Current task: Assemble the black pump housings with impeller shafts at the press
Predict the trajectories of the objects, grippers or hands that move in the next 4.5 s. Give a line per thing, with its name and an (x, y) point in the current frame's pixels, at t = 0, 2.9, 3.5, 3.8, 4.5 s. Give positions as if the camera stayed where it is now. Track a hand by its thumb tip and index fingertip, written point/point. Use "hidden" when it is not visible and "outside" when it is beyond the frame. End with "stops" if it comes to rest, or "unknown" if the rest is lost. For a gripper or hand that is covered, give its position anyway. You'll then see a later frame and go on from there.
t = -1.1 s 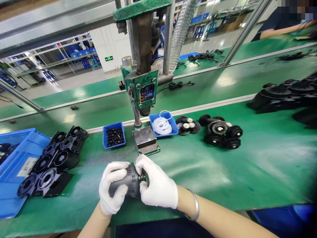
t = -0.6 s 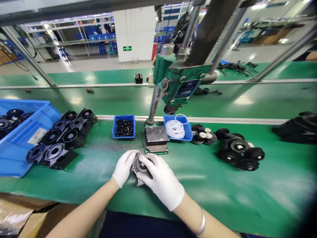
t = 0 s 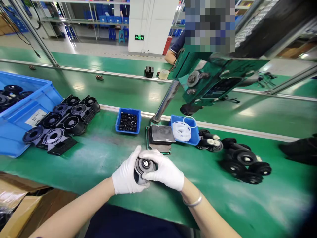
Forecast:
black pump housing: (143, 171) (190, 182) (180, 175) (180, 174) (170, 173)
black impeller with shaft: (146, 163) (190, 175) (181, 169) (180, 169) (170, 168)
left hand: (146, 183)/(138, 145) (162, 127)/(160, 117) (182, 192)/(171, 149) (179, 191)/(170, 150) (164, 183)/(155, 148)
right hand: (141, 176)/(138, 156) (214, 186)/(222, 167) (219, 176)/(208, 164) unknown

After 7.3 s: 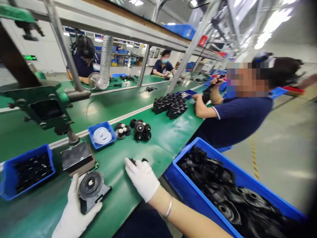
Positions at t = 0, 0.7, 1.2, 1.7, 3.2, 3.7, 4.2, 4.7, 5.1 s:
black pump housing: (92, 190) (90, 191) (89, 192) (88, 190) (80, 201) (61, 191) (64, 151) stops
black pump cover with spout: (139, 163) (120, 166) (118, 169) (108, 164) (86, 183) (63, 178) (65, 143) (67, 143) (64, 143)
press lever with red knob: (63, 43) (63, 43) (63, 43) (63, 43) (63, 43) (63, 43) (62, 58) (58, 92) (66, 98)
left hand: (95, 197)/(74, 175) (95, 201)/(73, 176) (95, 206)/(73, 175) (94, 215)/(82, 174) (92, 205)/(82, 175) (68, 196)/(53, 168) (71, 157)/(61, 134) (72, 158)/(60, 136) (72, 159)/(59, 137)
right hand: (131, 173)/(126, 167) (119, 167)/(122, 162) (118, 180)/(113, 160) (105, 162)/(103, 157) (83, 189)/(78, 170) (90, 115)/(85, 104) unknown

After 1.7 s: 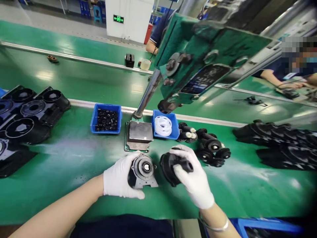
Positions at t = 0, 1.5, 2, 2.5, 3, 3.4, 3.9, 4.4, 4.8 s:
black pump housing: (142, 172) (136, 177) (140, 168) (148, 128) (149, 130) (147, 129) (149, 129) (148, 128) (148, 182)
black pump cover with spout: (174, 167) (146, 166) (145, 157) (152, 120) (153, 121) (151, 120) (152, 120) (152, 120) (153, 172)
press lever with red knob: (282, 18) (282, 18) (282, 18) outside hidden hidden hidden hidden hidden
left hand: (141, 197)/(141, 152) (144, 190)/(146, 157) (139, 173)/(146, 144) (152, 138)/(152, 109) (152, 139)/(149, 110) (152, 140)/(148, 110) (152, 140)/(147, 109) (153, 140)/(148, 108) (142, 191)/(155, 160)
right hand: (172, 162)/(170, 154) (141, 168)/(143, 150) (253, 117)/(243, 92) unknown

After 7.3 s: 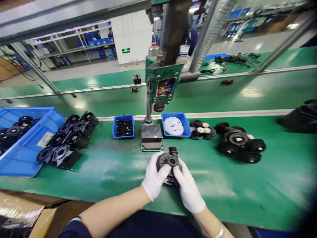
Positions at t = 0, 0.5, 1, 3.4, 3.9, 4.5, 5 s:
black pump housing: (167, 173) (201, 183) (240, 195) hidden hidden hidden hidden
black pump cover with spout: (168, 163) (234, 201) (255, 196) hidden hidden hidden hidden
small black bushing: hidden hidden hidden hidden (129, 125) (122, 134) (130, 142)
right hand: (178, 168)/(173, 156) (196, 193)/(184, 168) (238, 199)/(250, 176) unknown

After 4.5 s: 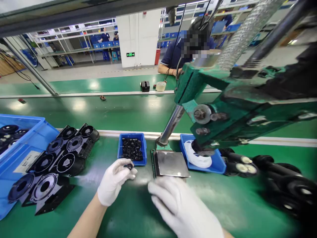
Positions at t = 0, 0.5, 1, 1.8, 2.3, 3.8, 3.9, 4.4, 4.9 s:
small black bushing: (129, 166) (139, 179) (139, 175) (136, 178) (139, 179) (181, 216) (190, 223) outside outside
left hand: (130, 167)/(129, 161) (140, 181)/(142, 175) (135, 175)/(139, 170) (139, 181)/(140, 170) (139, 181)/(141, 172) (191, 219)/(179, 206) (200, 223)/(186, 209) outside outside
right hand: (155, 192)/(148, 188) (138, 149)/(140, 149) (139, 165)/(141, 163) (144, 188)/(138, 175) (150, 190)/(144, 176) (263, 237)/(243, 216) outside/(239, 221) outside/(210, 223) (239, 234)/(215, 230)

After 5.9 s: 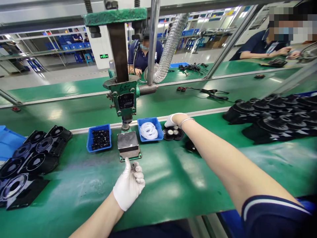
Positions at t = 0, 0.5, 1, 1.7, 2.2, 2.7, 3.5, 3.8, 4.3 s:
small black bushing: (133, 167) (126, 162) (125, 162) (127, 165) (126, 163) (122, 163) (123, 166) (123, 167) (120, 170)
black impeller with shaft: (171, 127) (174, 122) (178, 117) (141, 157) (142, 162) (135, 162) (135, 169) stops
left hand: (128, 158)/(134, 164) (122, 155)/(128, 160) (119, 155)/(127, 161) (123, 159)/(129, 162) (125, 160)/(128, 161) (125, 160)/(125, 157) (122, 167)/(124, 153) (126, 171)/(122, 153) (130, 173)/(126, 158)

